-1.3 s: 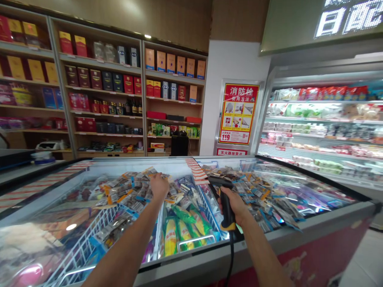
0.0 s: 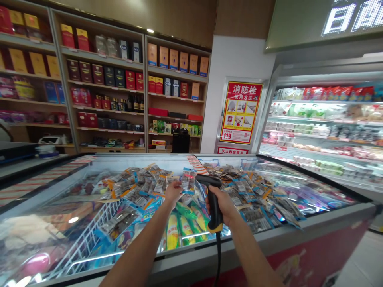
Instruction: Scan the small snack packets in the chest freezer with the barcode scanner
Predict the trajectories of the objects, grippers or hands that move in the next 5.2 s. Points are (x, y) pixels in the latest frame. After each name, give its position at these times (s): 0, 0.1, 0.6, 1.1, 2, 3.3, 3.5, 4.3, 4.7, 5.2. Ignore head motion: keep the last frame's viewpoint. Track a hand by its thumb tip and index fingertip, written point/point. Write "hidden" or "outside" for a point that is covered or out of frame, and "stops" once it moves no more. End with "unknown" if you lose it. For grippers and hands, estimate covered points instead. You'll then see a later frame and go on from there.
black and yellow barcode scanner: (213, 200) (213, 200) (210, 198) (244, 197) (231, 202) (243, 201) (245, 203) (209, 204) (204, 203) (215, 198)
blue-edged snack packet: (187, 180) (186, 179) (185, 179) (167, 178) hidden hidden hidden hidden hidden hidden
clear snack packet: hidden hidden hidden hidden (204, 181) (170, 176) hidden hidden hidden hidden
blue-edged snack packet: hidden hidden hidden hidden hidden hidden hidden (181, 174) (174, 175) (166, 176)
left hand: (184, 189)/(184, 184) (181, 189)/(181, 184) (178, 188)/(178, 183) (168, 181)/(167, 175) (198, 180)/(192, 174) (173, 178)/(169, 169) (211, 190)/(206, 184) (177, 174)/(175, 173) unknown
right hand: (210, 186)/(207, 194) (209, 186)/(207, 193) (208, 185)/(206, 192) (242, 185)/(239, 191) (228, 189)/(225, 195) (239, 187)/(237, 193) (241, 190)/(240, 196) (206, 191)/(204, 198) (201, 189)/(198, 197) (212, 185)/(210, 192)

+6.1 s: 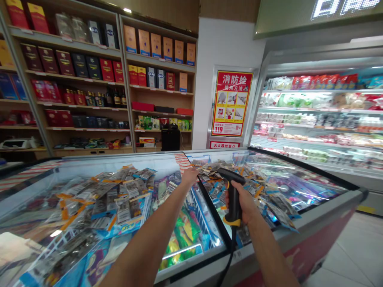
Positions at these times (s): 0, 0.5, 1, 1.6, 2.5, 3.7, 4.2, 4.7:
black and yellow barcode scanner: (233, 195) (230, 196) (204, 198) (190, 215) (193, 208) (121, 196) (121, 201) (118, 201)
orange-edged snack packet: hidden (198, 161) (170, 176) (140, 179) (125, 175) hidden hidden hidden
blue-edged snack packet: hidden hidden hidden hidden hidden (204, 171) (179, 174) (176, 181)
left hand: (198, 170)/(198, 170) (197, 165)/(195, 164) (162, 181)/(166, 177) (143, 189)/(146, 183) (122, 181)/(129, 173) (126, 188)/(132, 195) (125, 188)/(131, 197) (122, 187)/(128, 196)
right hand: (230, 182)/(228, 188) (228, 183)/(224, 188) (201, 182)/(197, 190) (185, 197)/(181, 205) (187, 194)/(187, 203) (210, 174)/(209, 172) (182, 176)/(181, 170) (179, 178)/(179, 173)

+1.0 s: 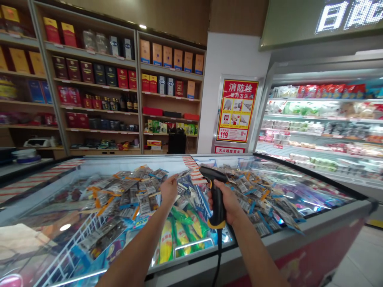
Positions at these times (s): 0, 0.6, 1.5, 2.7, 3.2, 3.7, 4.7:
black and yellow barcode scanner: (217, 195) (205, 208) (206, 204) (146, 190) (146, 193) stops
orange-edged snack packet: (183, 175) (158, 177) (145, 173) hidden hidden hidden hidden
blue-edged snack packet: hidden hidden hidden (214, 173) (190, 174) (187, 181) hidden
left hand: (176, 180)/(179, 177) (161, 186)/(163, 181) (143, 178)/(148, 171) (150, 183)/(154, 189) (149, 183)/(154, 191) (147, 182)/(152, 190) (150, 184)/(154, 192)
right hand: (214, 180)/(210, 187) (200, 192)/(196, 200) (201, 191)/(201, 199) (219, 175)/(218, 174) (194, 176)/(192, 171) (190, 178)/(190, 173) (225, 173)/(226, 170)

